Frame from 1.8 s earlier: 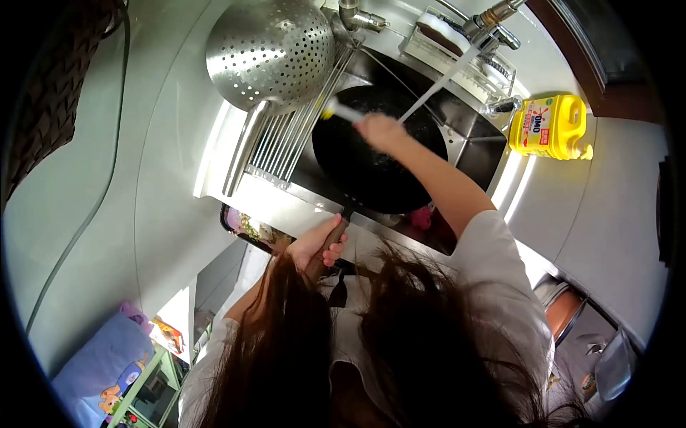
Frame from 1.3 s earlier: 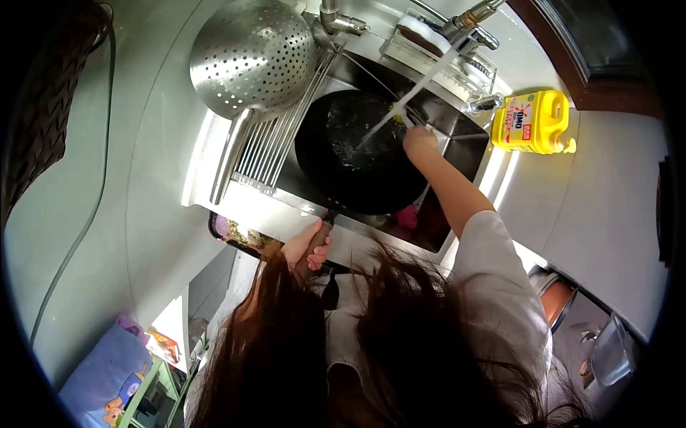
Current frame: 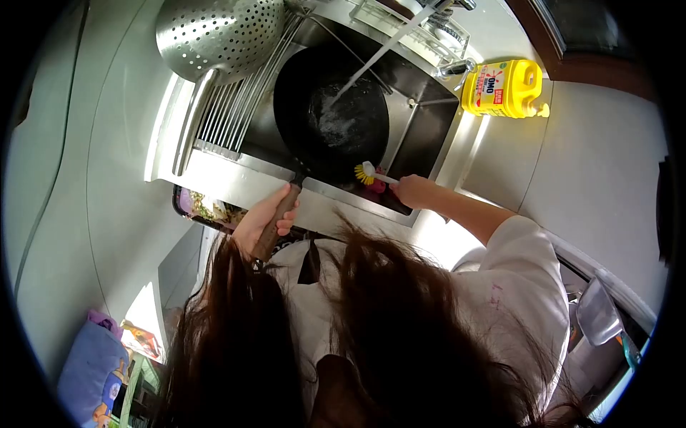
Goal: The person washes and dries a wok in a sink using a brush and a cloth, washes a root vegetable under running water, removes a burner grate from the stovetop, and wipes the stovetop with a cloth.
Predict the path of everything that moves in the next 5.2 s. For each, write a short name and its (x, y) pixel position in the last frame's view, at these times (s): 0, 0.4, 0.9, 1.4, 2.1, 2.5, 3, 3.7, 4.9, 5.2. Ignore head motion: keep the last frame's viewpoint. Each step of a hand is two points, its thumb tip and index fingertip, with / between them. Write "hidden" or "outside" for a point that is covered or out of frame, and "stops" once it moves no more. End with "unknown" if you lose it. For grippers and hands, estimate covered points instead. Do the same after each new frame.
white dish brush with yellow bristles: (391, 181) (406, 144) (384, 187) (378, 173) (384, 177) (408, 148) (370, 148) (325, 138) (316, 119) (349, 86)
left hand: (287, 183)/(295, 204) (288, 183)/(296, 205) (287, 182)/(296, 203) (289, 184)/(296, 205) (295, 171)/(306, 190) (292, 180)/(302, 200) (288, 190)/(297, 209) (282, 180)/(291, 202) (285, 175)/(292, 202) (286, 176)/(294, 203)
right hand: (395, 187)/(407, 191) (404, 152)/(410, 155) (385, 200)/(389, 198) (380, 186)/(387, 188) (388, 191)/(397, 193) (413, 156)/(416, 159) (373, 160)/(377, 159) (325, 144)/(335, 148) (318, 124)/(326, 122) (343, 84)/(347, 90)

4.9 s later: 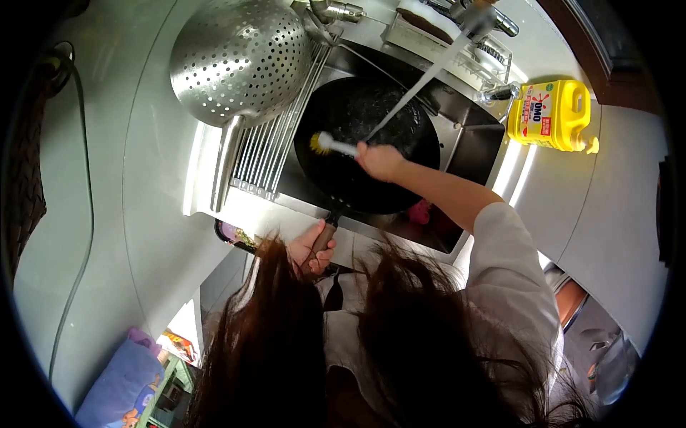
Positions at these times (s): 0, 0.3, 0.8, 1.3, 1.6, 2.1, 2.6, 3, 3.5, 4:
white dish brush with yellow bristles: (356, 152) (389, 114) (406, 145) (422, 184) (420, 167) (396, 180) (407, 149) (399, 149) (376, 115) (359, 116)
right hand: (358, 157)/(366, 154) (382, 113)/(387, 118) (407, 158)/(409, 154) (427, 202)/(423, 189) (424, 180)/(424, 177) (392, 190)/(397, 189) (413, 163)/(408, 154) (401, 156)/(404, 155) (370, 131)/(370, 130) (355, 124)/(359, 123)

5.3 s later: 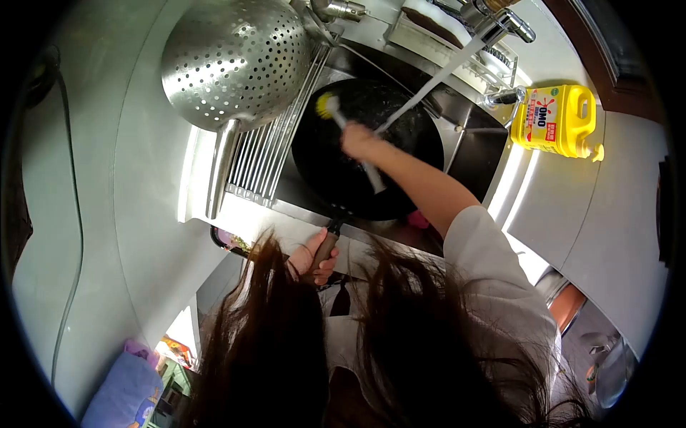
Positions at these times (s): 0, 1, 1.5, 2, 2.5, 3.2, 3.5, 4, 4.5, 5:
white dish brush with yellow bristles: (348, 134) (340, 166) (361, 177) (370, 170) (380, 189) (397, 123) (423, 178) (400, 140) (366, 147) (398, 108)
right hand: (347, 142)/(354, 138) (344, 174)/(350, 178) (368, 185)/(367, 183) (378, 178)/(376, 175) (383, 196)/(384, 192) (390, 124)/(393, 124) (423, 188)/(423, 182) (402, 155)/(405, 145) (359, 152)/(365, 143) (396, 111)/(399, 110)

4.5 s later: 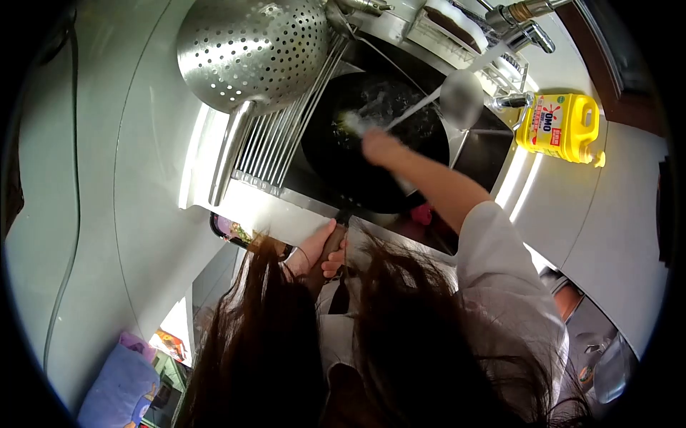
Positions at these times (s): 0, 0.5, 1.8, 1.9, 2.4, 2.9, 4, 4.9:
black wok with wooden handle: (373, 144) (372, 142) (393, 170) (395, 182) (434, 245) (438, 221) (467, 257) (543, 304)
white dish brush with yellow bristles: (373, 141) (407, 105) (432, 149) (441, 138) (485, 193) (453, 232) (480, 173) (517, 252)
left hand: (334, 217)/(343, 246) (333, 217)/(343, 247) (380, 247)/(377, 258) (387, 259)/(380, 266) (406, 302)/(398, 313) (410, 296)/(401, 295) (378, 377)/(377, 360) (445, 383)/(464, 363)
right hand: (367, 145)/(372, 137) (405, 107)/(407, 107) (425, 153)/(431, 154) (429, 137)/(430, 138) (490, 216)/(482, 190) (460, 242)/(465, 224) (481, 159)/(471, 170) (507, 264)/(506, 260)

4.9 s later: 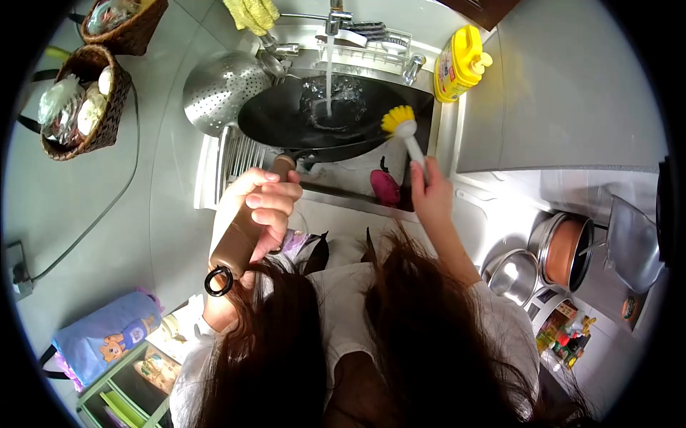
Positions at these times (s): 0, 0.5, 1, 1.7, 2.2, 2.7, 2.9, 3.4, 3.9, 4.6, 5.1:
black wok with wooden handle: (319, 118) (337, 136) (355, 128) (340, 116) (345, 146) (330, 152) (323, 150) (313, 138) (310, 131) (334, 129) (323, 169)
white dish brush with yellow bristles: (417, 157) (416, 155) (347, 171) (366, 144) (456, 153) (338, 115) (342, 95) (389, 35) (375, 18) (395, 30) (392, 29)
left hand: (270, 176)/(291, 174) (292, 164)/(307, 164) (271, 147)/(275, 151) (245, 137)/(263, 141) (311, 173)/(327, 176) (304, 214)/(306, 211) (300, 214)/(303, 212) (301, 215)/(306, 211) (283, 219)/(286, 223) (262, 186)/(267, 183) (248, 233)/(253, 221)
right hand: (409, 168)/(415, 170) (409, 164)/(415, 167) (347, 181)/(356, 179) (365, 157)/(375, 156) (450, 154)/(451, 158) (327, 103)/(324, 97) (332, 77)/(324, 82) (384, 36)/(386, 31) (371, 20)/(366, 8) (382, 41)/(380, 38) (319, 47)/(312, 53)

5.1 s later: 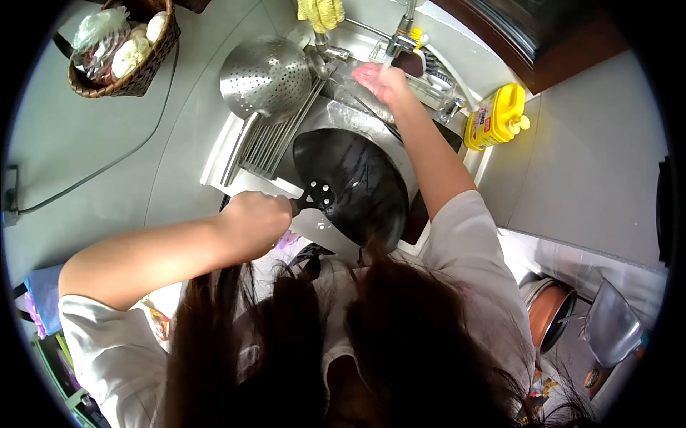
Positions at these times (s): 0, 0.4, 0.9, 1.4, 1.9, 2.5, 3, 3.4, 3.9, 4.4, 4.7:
black wok with wooden handle: (350, 187) (350, 154) (349, 147) (350, 148) (349, 147) (343, 143) (346, 153) (349, 154) (355, 153) (356, 133) (349, 132)
yellow cloth: (320, 12) (320, 12) (320, 12) (320, 12) (320, 12) (320, 12) outside outside (455, 144) (348, 148) (358, 95)
left hand: (260, 229)/(267, 218) (271, 192)/(279, 183) (277, 179)/(293, 172) (282, 180)/(297, 174) (284, 185)/(300, 174) (278, 183)/(298, 173) (283, 192)/(291, 185) (309, 191)/(311, 202) (332, 190)/(326, 192) (317, 220)/(308, 222) (302, 232)/(293, 229)
right hand: (371, 62)/(362, 66) (364, 98)/(358, 113) (373, 101)/(370, 112) (376, 86)/(363, 96) (366, 88)/(356, 99) (320, 56)/(324, 55) outside outside (487, 108)/(485, 99) (333, 175)/(320, 145) (344, 117)/(336, 94)

